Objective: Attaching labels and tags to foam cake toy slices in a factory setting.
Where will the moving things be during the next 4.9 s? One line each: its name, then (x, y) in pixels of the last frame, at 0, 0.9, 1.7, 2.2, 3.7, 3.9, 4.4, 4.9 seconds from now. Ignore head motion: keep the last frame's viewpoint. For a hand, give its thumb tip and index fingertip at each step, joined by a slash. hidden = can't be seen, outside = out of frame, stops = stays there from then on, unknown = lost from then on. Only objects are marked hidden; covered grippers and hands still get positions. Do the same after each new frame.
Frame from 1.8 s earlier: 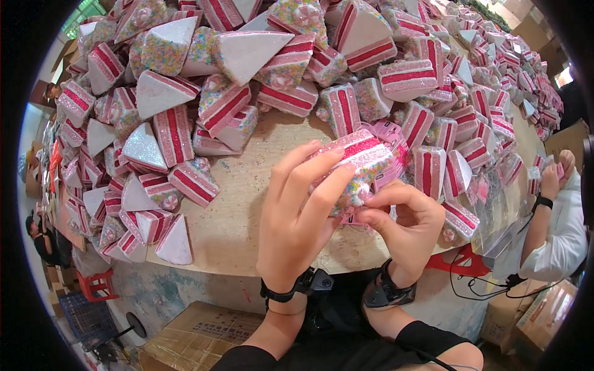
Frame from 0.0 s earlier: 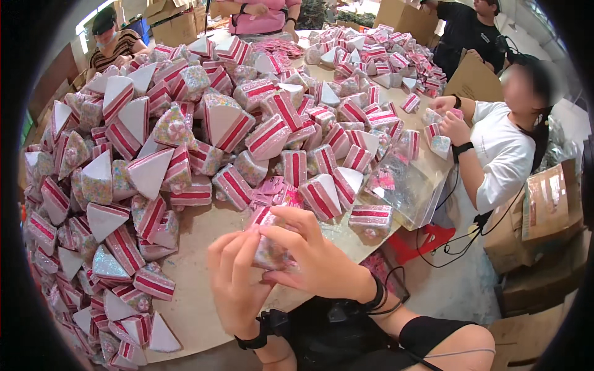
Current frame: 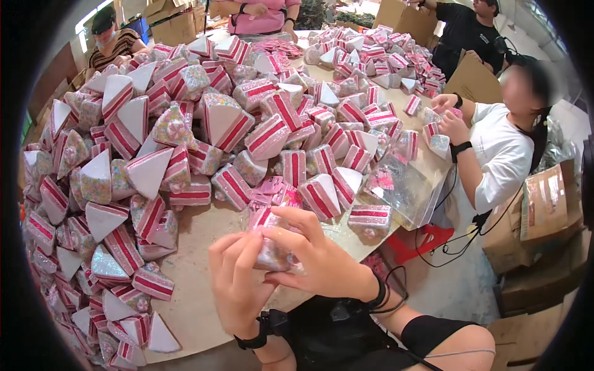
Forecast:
pink foam cake slice with sprinkles: (320, 197) (320, 197) (310, 195) (272, 234) (248, 249) (247, 249) (246, 252) (245, 254)
pink paper tag: hidden hidden hidden hidden (273, 222) (273, 222) (288, 209) (211, 231)
left hand: (271, 270)/(260, 237) (254, 255)/(253, 250) (277, 261)/(266, 255) (298, 264)/(235, 215) (251, 263)/(234, 236) (249, 262)/(232, 235) (265, 248)/(243, 224) (209, 246)/(198, 242)
right hand: (271, 276)/(265, 230) (301, 238)/(301, 214) (317, 195)/(330, 168) (289, 251)/(277, 212) (281, 233)/(274, 208) (286, 234)/(277, 208) (295, 214)/(292, 203) (282, 230)/(269, 212)

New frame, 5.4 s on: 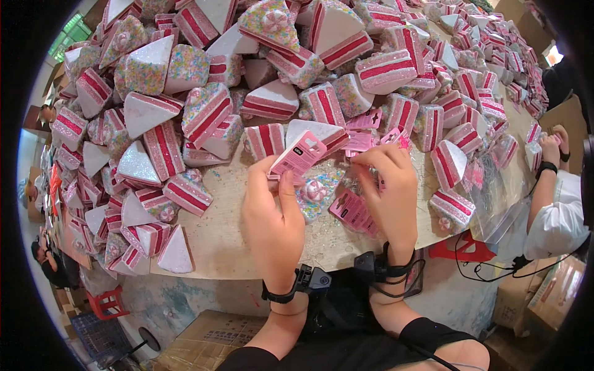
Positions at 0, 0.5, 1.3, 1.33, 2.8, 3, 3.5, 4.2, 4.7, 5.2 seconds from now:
pink paper tag: (299, 156) (306, 161) (311, 168) (310, 170) (359, 174) (357, 172) (351, 233) (359, 225) (353, 218) hidden
left hand: (283, 171)/(277, 162) (290, 171)/(284, 173) (321, 174)/(312, 169) (319, 176)/(311, 170) (344, 198)/(342, 184) (348, 200)/(340, 190) (357, 204)/(340, 196) (375, 248)/(384, 239) (342, 200)/(330, 200) (311, 199)/(310, 208)
right hand: (360, 169)/(361, 163) (386, 160)/(393, 150) (390, 165)/(389, 157) (388, 165)/(387, 159) (365, 197)/(374, 193) (357, 203)/(366, 193) (351, 198)/(349, 195) (383, 256)/(380, 248) (349, 208)/(348, 199) (332, 223)/(332, 204)

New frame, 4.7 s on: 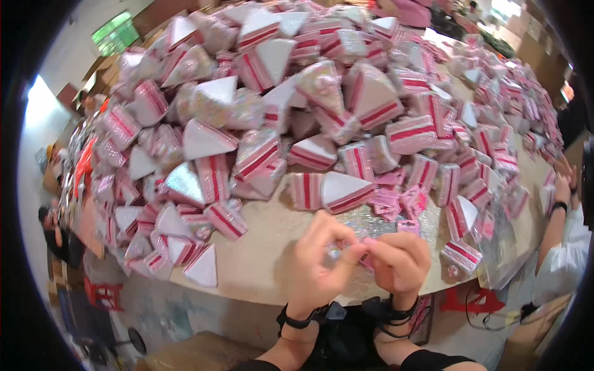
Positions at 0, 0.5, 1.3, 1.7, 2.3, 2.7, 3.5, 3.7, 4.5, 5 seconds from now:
pink foam cake slice with sprinkles: (336, 249) (336, 249) (336, 249) hidden hidden hidden (342, 239) (342, 238) (346, 234) (349, 228)
left hand: (360, 242)/(351, 241) (335, 239)/(333, 247) (352, 241)/(339, 243) (363, 235)/(351, 237) (353, 234)/(346, 237) (355, 235)/(346, 234) (342, 262)/(331, 222) (340, 261)/(330, 221) (335, 253)/(332, 214) (338, 243)/(333, 209)
right hand: (365, 250)/(366, 241) (350, 261)/(352, 245) (350, 252)/(347, 242) (360, 244)/(360, 242) (357, 238)/(362, 230) (353, 239)/(362, 232) (356, 241)/(360, 233) (355, 241)/(359, 232) (359, 240)/(363, 234) (362, 239)/(366, 232)

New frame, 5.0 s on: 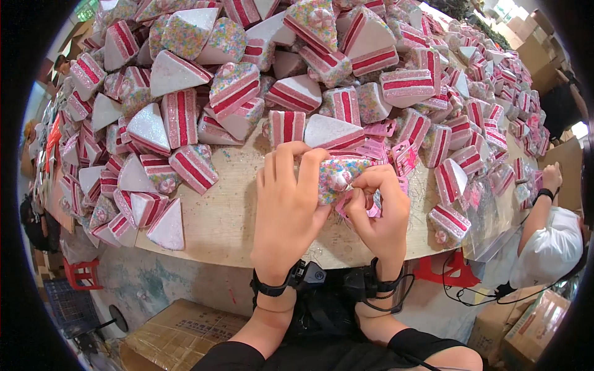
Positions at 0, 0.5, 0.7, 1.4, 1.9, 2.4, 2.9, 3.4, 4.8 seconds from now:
pink foam cake slice with sprinkles: (338, 178) (338, 175) (339, 165) (340, 161) (346, 164) (497, 180) hidden hidden hidden
pink paper tag: (357, 208) (357, 208) (353, 212) (355, 215) (366, 223) hidden hidden hidden hidden
left hand: (323, 196)/(322, 154) (325, 196)/(325, 153) (326, 198)/(326, 156) (331, 194)/(322, 163) (332, 198)/(331, 167) (359, 218)/(366, 175) (341, 192)/(347, 185) (345, 190)/(352, 183) (348, 203)/(350, 188)
right hand: (351, 192)/(358, 184) (354, 193)/(361, 185) (359, 198)/(369, 190) (360, 220)/(363, 197) (347, 209)/(359, 197) (515, 166)/(515, 165) (379, 348)/(367, 329) (357, 300)/(355, 276) (415, 211)/(434, 186)

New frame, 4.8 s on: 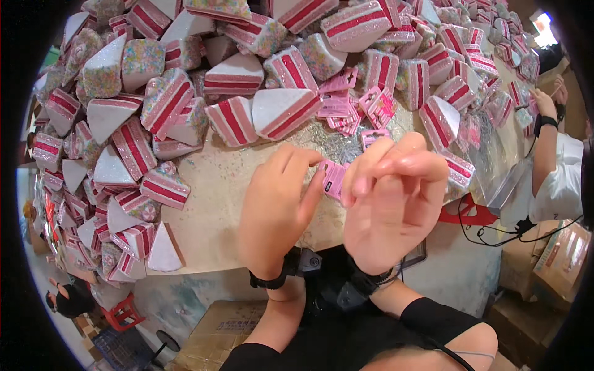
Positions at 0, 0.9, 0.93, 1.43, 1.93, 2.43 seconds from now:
pink paper tag: (375, 140) (368, 152) (368, 151) (315, 151) (317, 156) (315, 159)
left hand: (322, 178)/(318, 162) (315, 177)/(313, 160) (315, 176)/(313, 159) (337, 185)/(327, 157) (294, 168)/(274, 143) (306, 157)/(297, 140)
right hand: (382, 191)/(402, 152) (380, 167)/(379, 162) (383, 162)/(383, 157) (368, 152)/(370, 139) (349, 142)/(346, 132) (331, 150)/(325, 139)

